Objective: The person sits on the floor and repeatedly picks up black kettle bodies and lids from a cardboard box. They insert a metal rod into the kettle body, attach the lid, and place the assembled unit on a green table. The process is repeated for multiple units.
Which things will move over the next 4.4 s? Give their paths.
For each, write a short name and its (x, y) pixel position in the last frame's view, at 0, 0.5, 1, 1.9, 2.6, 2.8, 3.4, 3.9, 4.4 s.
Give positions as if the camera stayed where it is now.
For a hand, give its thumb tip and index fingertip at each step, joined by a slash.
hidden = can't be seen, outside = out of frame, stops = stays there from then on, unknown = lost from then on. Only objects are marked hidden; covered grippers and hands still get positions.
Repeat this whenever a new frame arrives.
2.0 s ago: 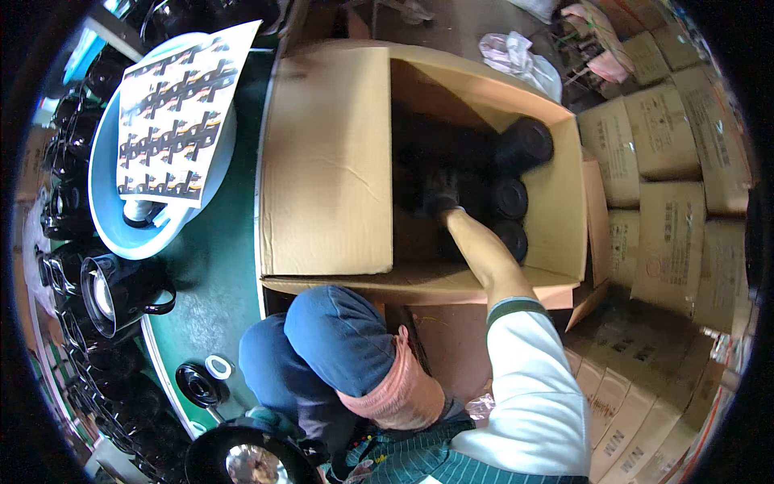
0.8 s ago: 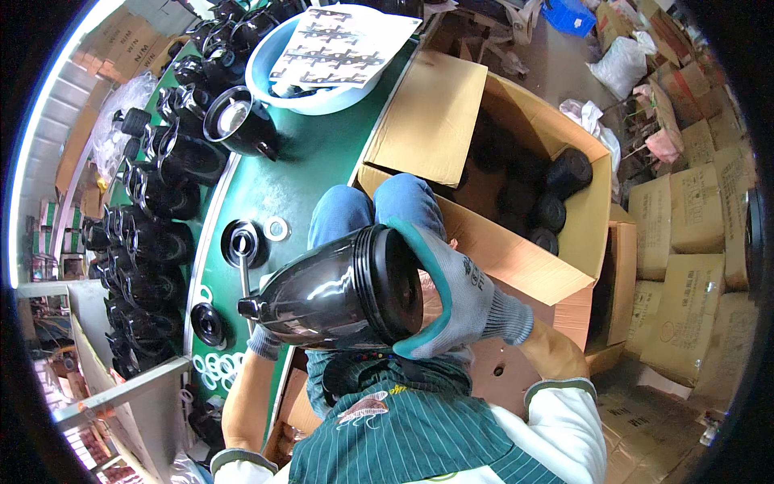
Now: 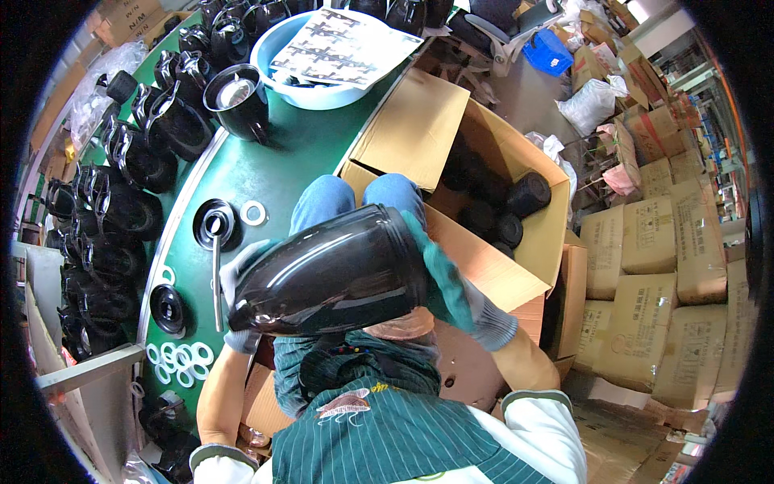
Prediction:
black kettle body: (327, 276) (323, 288) (322, 298) (271, 298) (278, 292) (297, 287) (289, 266) (317, 269) (400, 266)
round black base cap: (409, 258) (404, 273) (396, 283) (322, 298) (354, 286) (384, 262) (367, 247) (398, 239) hidden
left hand: (279, 268)/(278, 245) (287, 272)/(285, 246) (302, 280)/(309, 272) (284, 268)/(288, 253) (237, 277)/(236, 260) (233, 279)/(229, 258) (249, 261)/(247, 236) (267, 260)/(259, 224) (345, 335)/(335, 229)
right hand: (429, 261)/(406, 213) (408, 270)/(402, 226) (375, 322)/(393, 233) (298, 383)/(297, 228) (347, 341)/(336, 204) (365, 272)/(366, 225) (374, 311)/(367, 209) (427, 263)/(403, 217) (433, 220)/(396, 213)

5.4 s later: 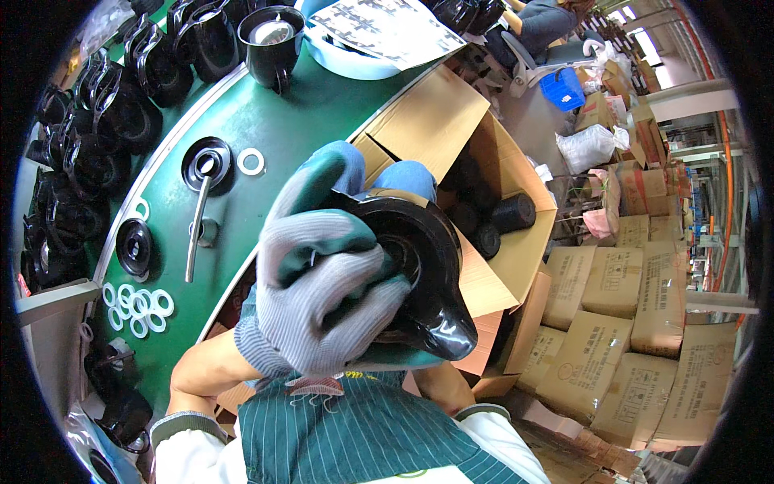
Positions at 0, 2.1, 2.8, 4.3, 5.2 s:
black kettle body: (409, 269) (335, 277) (335, 277) (174, 123) (189, 75)
metal T-handle socket wrench: (197, 230) (346, 246) (369, 238) (178, 216) (178, 216)
left hand: (364, 330)/(381, 282) (340, 177)/(341, 163) (411, 183)/(403, 190) (164, 164)/(138, 140) (189, 68)/(169, 43)
right hand: (444, 260)/(427, 216) (430, 236)/(395, 265) (352, 359)/(354, 315) (274, 147)/(242, 165) (260, 86)/(271, 42)

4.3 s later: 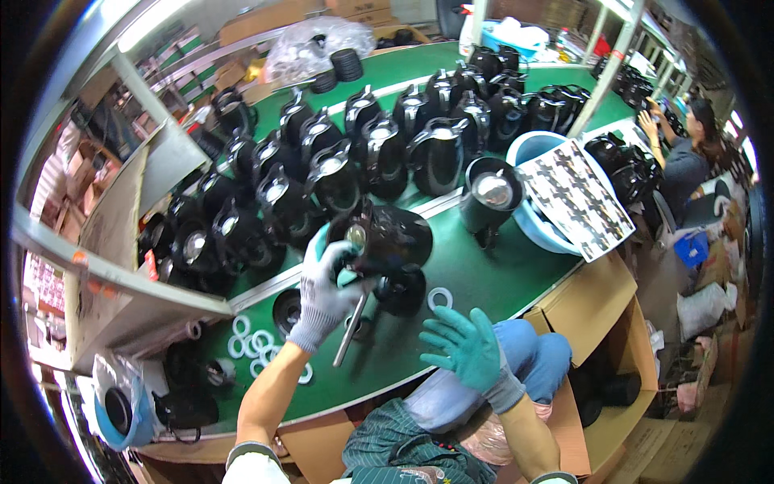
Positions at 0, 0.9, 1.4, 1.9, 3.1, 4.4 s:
black kettle body: (387, 238) (394, 178) (413, 150) stops
black kettle body: (490, 200) (493, 195) (523, 270) (499, 397) (484, 364) (470, 433)
round black base cap: hidden hidden hidden hidden (633, 352) (535, 467)
left hand: (374, 282)/(356, 246) (404, 180)/(390, 145) (427, 282)/(432, 269) (467, 325)/(468, 311) (468, 360)/(477, 343) (446, 401)/(466, 390)
right hand: (478, 313)/(441, 311) (470, 236)/(489, 196) (542, 330)/(561, 312) (526, 479)/(557, 451) (615, 373)/(634, 352) outside/(540, 449)

